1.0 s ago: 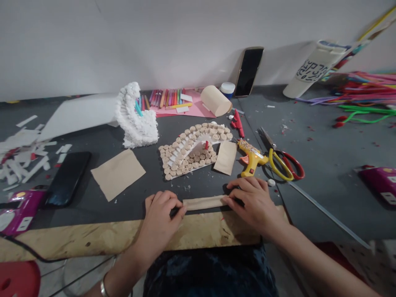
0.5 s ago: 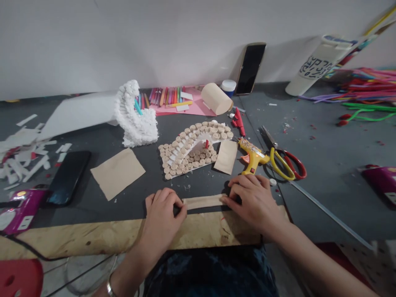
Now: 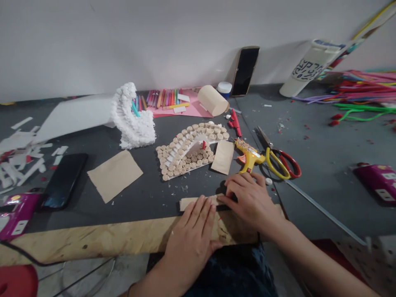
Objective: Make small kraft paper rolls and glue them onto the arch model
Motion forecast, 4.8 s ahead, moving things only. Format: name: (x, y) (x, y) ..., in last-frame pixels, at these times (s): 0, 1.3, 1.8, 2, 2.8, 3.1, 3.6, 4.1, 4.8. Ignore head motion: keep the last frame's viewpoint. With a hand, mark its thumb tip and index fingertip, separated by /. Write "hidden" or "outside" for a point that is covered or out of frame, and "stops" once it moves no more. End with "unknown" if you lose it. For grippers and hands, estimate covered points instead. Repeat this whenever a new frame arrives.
folded kraft paper strip: (216, 200) (207, 204) (207, 202) (206, 203) (204, 202) (204, 202) (203, 202) (204, 202) (214, 196)
left hand: (224, 239)/(216, 206) (198, 212)/(196, 212) (197, 206)/(195, 211) (194, 205)/(194, 210) (186, 203)/(184, 209) (185, 201)/(182, 209) (185, 200)/(187, 200) (185, 201)/(193, 198) (213, 196)/(211, 198)
right hand: (221, 192)/(231, 198) (224, 207)/(221, 208) (221, 203)/(222, 206) (219, 206)/(216, 207) (225, 200)/(227, 204) (225, 199)/(229, 202) (225, 196)/(227, 197) (226, 197)/(225, 205) (229, 195)/(228, 204)

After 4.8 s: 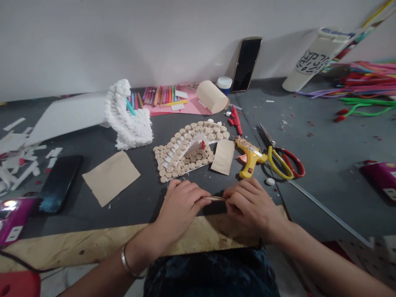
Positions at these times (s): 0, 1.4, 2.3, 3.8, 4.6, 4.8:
folded kraft paper strip: (213, 199) (204, 205) (203, 205) (202, 88) (193, 85) (196, 81)
left hand: (213, 199)/(210, 200) (190, 208)/(192, 209) (191, 203)/(190, 208) (172, 95)/(192, 88) (182, 101)/(189, 77) (172, 91)/(181, 90)
right hand: (229, 198)/(228, 207) (221, 205)/(217, 207) (219, 202)/(220, 203) (237, 84)/(218, 94) (214, 77)/(203, 93) (213, 70)/(203, 92)

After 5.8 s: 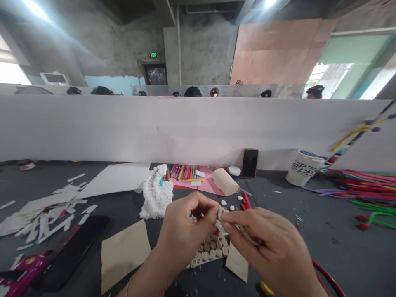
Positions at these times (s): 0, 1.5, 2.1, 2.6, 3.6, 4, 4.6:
folded kraft paper strip: (224, 214) (236, 227) (227, 215) (229, 214) (229, 207) (232, 215) (228, 208)
left hand: (212, 207)/(217, 213) (235, 224)/(234, 224) (219, 212)/(222, 222) (225, 215)/(226, 221) (222, 209)/(226, 214) (231, 212)/(232, 207) (229, 209)/(220, 212)
right hand: (229, 221)/(224, 225) (236, 228)/(235, 238) (233, 218)/(228, 225) (230, 215)/(227, 223) (234, 207)/(229, 214) (233, 213)/(232, 220) (233, 208)/(227, 213)

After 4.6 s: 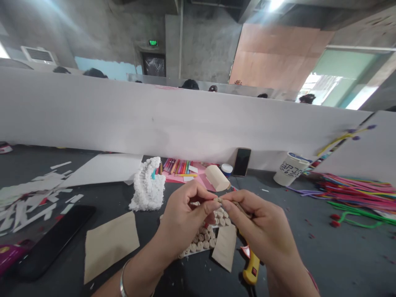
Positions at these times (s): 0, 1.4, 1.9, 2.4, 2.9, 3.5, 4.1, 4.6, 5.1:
folded kraft paper strip: (220, 200) (218, 213) (218, 206) (219, 200) (218, 203) (221, 209) (220, 200) (219, 208) (222, 208)
left hand: (220, 201)/(211, 204) (227, 222)/(210, 212) (224, 214)/(213, 211) (219, 201)/(228, 195) (222, 205)/(217, 204) (224, 214)/(220, 213) (218, 202)/(225, 198) (230, 217)/(213, 209) (228, 217)/(217, 209)
right hand: (224, 201)/(218, 206) (224, 214)/(222, 218) (220, 205)/(221, 211) (223, 201)/(225, 205) (226, 208)/(223, 211) (225, 208)/(226, 214) (229, 205)/(230, 210) (226, 210)/(224, 214) (225, 208)/(223, 212)

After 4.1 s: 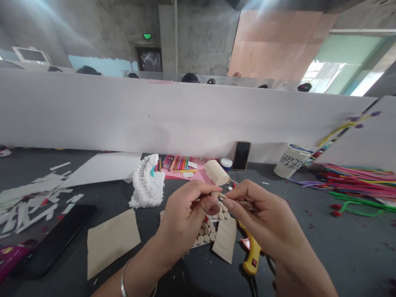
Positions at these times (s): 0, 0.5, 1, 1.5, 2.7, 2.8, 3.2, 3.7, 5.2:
folded kraft paper strip: (217, 195) (215, 203) (218, 203) (219, 196) (212, 190) (212, 192) (213, 198) (216, 194) (212, 190)
left hand: (214, 197)/(221, 193) (226, 212)/(208, 204) (223, 211)/(212, 205) (217, 197)/(224, 191) (214, 190)/(216, 187) (216, 192)/(214, 189) (231, 209)/(208, 199) (217, 197)/(221, 187) (216, 192)/(219, 187)
right hand: (225, 200)/(227, 204) (222, 205)/(221, 209) (221, 202)/(220, 207) (225, 198)/(229, 200) (225, 195)/(238, 194) (225, 195)/(239, 196) (221, 198)/(234, 201) (224, 194)/(234, 195) (227, 192)/(227, 192)

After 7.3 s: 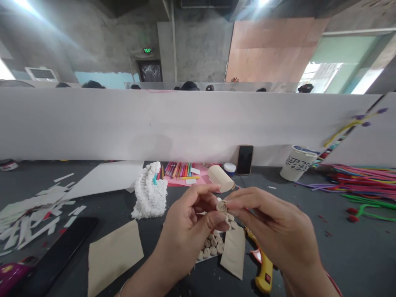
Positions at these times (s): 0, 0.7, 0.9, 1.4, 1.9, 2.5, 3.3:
folded kraft paper strip: (222, 207) (217, 205) (218, 208) (222, 202) (220, 195) (218, 242) (223, 275)
left hand: (226, 212)/(223, 199) (226, 210)/(217, 204) (232, 215)/(215, 209) (220, 206)/(222, 198) (223, 199)/(222, 192) (223, 242)/(222, 242) (228, 272)/(225, 277)
right hand: (232, 205)/(228, 209) (230, 203)/(223, 204) (230, 208)/(220, 206) (230, 201)/(222, 197) (227, 195)/(227, 186) (265, 279)/outside (283, 281)/(281, 272)

